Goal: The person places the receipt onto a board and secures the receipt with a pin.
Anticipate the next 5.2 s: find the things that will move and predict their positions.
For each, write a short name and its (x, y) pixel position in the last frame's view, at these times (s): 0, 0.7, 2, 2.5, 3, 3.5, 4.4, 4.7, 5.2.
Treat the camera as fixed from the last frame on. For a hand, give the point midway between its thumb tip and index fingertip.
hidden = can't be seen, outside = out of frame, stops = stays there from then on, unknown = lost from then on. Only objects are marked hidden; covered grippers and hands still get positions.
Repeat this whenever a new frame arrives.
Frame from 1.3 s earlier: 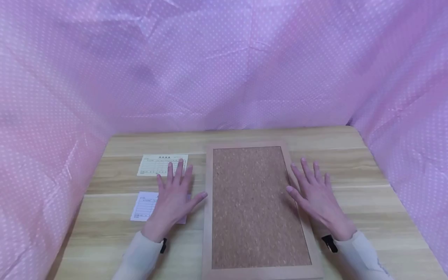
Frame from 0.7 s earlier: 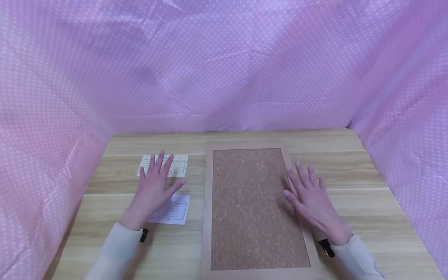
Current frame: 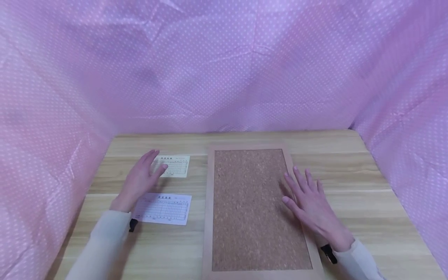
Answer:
pale yellow paper receipt: (165, 166) (165, 166) (161, 169) (159, 166) (159, 162) (167, 159) (216, 163) (227, 164) (232, 165)
left hand: (158, 158) (145, 159) (142, 157) (141, 156) (145, 153) (162, 152) (206, 156) (215, 156) (221, 156)
right hand: (285, 187) (279, 192) (272, 205) unknown

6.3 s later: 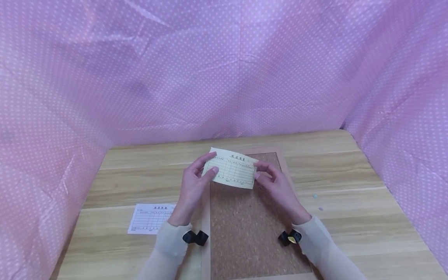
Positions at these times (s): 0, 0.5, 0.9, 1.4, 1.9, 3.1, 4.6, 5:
pale yellow paper receipt: (231, 168) (233, 168) (237, 167) (238, 167) (239, 168) (241, 169) stops
left hand: (214, 161) (214, 162) (215, 163) (214, 163) (217, 166) (217, 167) (218, 172) (219, 172)
right hand: (254, 171) (258, 170) (261, 167) stops

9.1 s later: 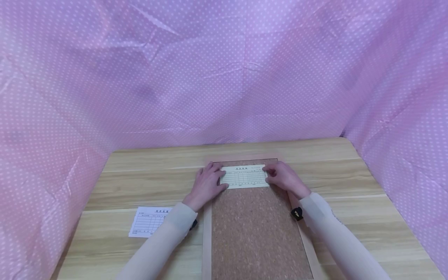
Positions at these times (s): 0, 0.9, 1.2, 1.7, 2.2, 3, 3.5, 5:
right hand: (265, 175) (275, 170) (287, 167) (312, 177) (321, 187) (319, 197) (319, 204) (318, 204)

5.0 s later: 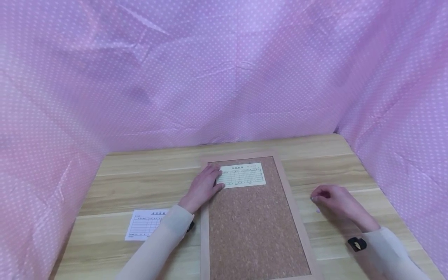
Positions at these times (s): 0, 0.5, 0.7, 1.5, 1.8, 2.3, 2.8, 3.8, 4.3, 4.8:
light blue push pin: (313, 198) (306, 187) (300, 182) (283, 172) (278, 169) (269, 166) (260, 166) (246, 164) (243, 164) (240, 165)
right hand: (314, 200) (308, 188) (301, 184) (284, 172) (278, 169) (269, 167) (260, 166) (246, 164) (243, 164) (239, 164)

